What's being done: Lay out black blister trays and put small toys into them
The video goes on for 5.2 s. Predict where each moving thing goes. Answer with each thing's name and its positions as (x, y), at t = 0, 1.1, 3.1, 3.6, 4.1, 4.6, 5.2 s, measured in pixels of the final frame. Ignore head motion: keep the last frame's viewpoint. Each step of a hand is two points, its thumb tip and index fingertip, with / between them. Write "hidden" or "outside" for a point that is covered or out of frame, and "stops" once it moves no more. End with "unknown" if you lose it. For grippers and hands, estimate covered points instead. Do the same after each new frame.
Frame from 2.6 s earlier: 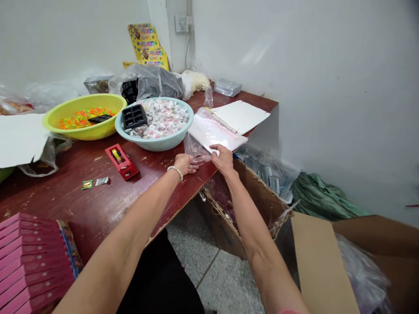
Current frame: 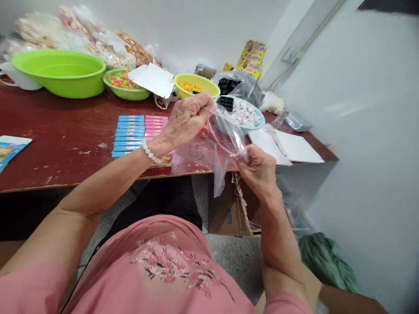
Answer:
clear plastic bag: (215, 147) (187, 135) (149, 110) (140, 123) (138, 131) (141, 136) (138, 129)
pack of blue and pink toy boxes: (141, 138) (141, 138) (152, 143) (152, 163) (152, 174) (152, 174) (147, 169)
left hand: (213, 107)/(209, 119) (210, 50)/(203, 49) (123, 110)/(137, 120) (111, 131)/(126, 141) (110, 140)/(111, 150) (115, 160)/(120, 157) (104, 156)/(87, 133)
right hand: (235, 155)/(237, 158) (206, 119)/(220, 65) (171, 128)/(171, 130) (176, 139)/(179, 144) (176, 143)/(174, 143) (175, 153)/(173, 154) (179, 152)/(183, 142)

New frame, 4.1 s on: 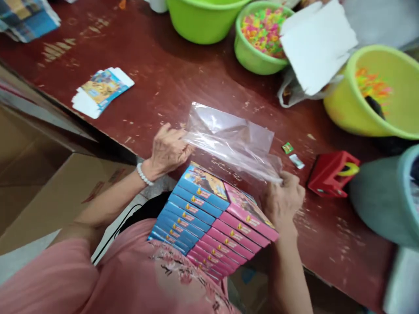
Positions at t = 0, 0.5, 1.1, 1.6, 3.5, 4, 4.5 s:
clear plastic bag: (230, 144) (228, 151) (242, 173) (224, 178) (255, 147) (251, 139) (248, 173)
pack of blue and pink toy boxes: (211, 222) (211, 222) (209, 225) (202, 217) (231, 162) (237, 150) (229, 161)
left hand: (192, 143)/(185, 152) (183, 165)/(189, 161) (176, 179)/(175, 147) (158, 211)/(151, 221) outside (178, 89)/(183, 83) (109, 133)/(69, 101)
right hand: (265, 183)/(261, 177) (252, 197)/(248, 192) (270, 232)/(294, 231) (246, 263)/(245, 279) outside (333, 177)/(338, 170) unknown

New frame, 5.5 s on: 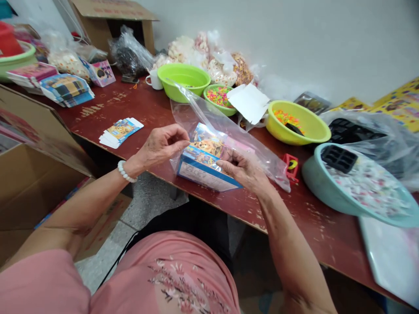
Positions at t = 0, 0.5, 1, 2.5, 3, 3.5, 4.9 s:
clear plastic bag: (221, 144) (217, 140) (216, 142) (198, 149) (198, 149) (217, 145) (229, 154)
left hand: (188, 145)/(184, 143) (187, 82)/(188, 93) (178, 76)/(187, 92) unknown
right hand: (216, 159)/(226, 165) (238, 127)/(248, 112) (177, 82)/(168, 80) outside (215, 137)/(206, 111) (220, 110)/(228, 111) (205, 161)/(204, 155)

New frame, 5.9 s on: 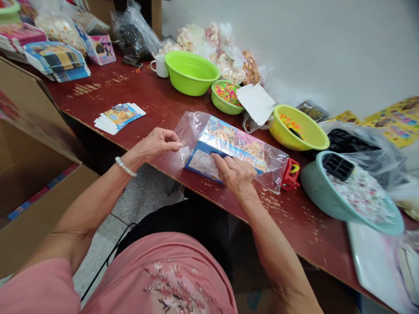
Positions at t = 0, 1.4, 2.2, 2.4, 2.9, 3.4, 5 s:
clear plastic bag: (230, 153) (236, 159) (225, 151) (229, 152) (228, 151) (225, 152) (227, 184)
pack of blue and pink toy boxes: (228, 153) (232, 157) (223, 151) (227, 152) (225, 152) (222, 154) (227, 186)
right hand: (220, 159)/(212, 155) (215, 161)/(213, 160) (213, 160)/(210, 162) (213, 161)/(209, 161) (258, 193)/(279, 189) (256, 186)/(257, 192) (267, 175)/(261, 167)

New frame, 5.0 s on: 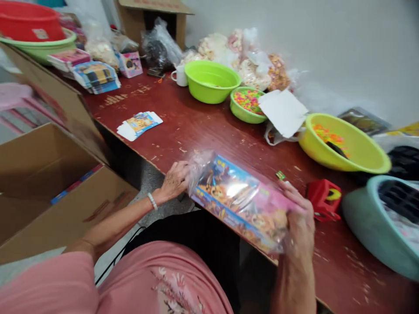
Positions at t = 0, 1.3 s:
clear plastic bag: (241, 201) (196, 177)
pack of blue and pink toy boxes: (241, 202) (196, 177)
left hand: (193, 175)/(197, 170) (168, 178)/(179, 173)
right hand: (287, 204)/(280, 192) (222, 175)/(219, 175)

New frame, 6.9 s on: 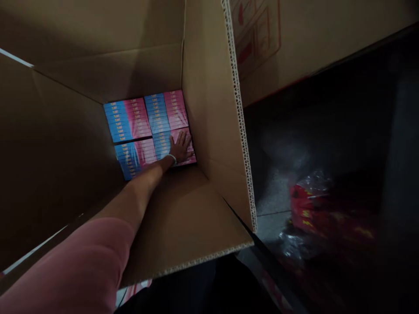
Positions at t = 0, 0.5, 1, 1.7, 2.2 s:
clear plastic bag: (174, 148) (172, 152) (189, 182) stops
pack of blue and pink toy boxes: (174, 148) (172, 152) (189, 182) stops
left hand: (193, 149)/(190, 134) (199, 150)/(194, 146) (233, 156)/(201, 150) outside unknown

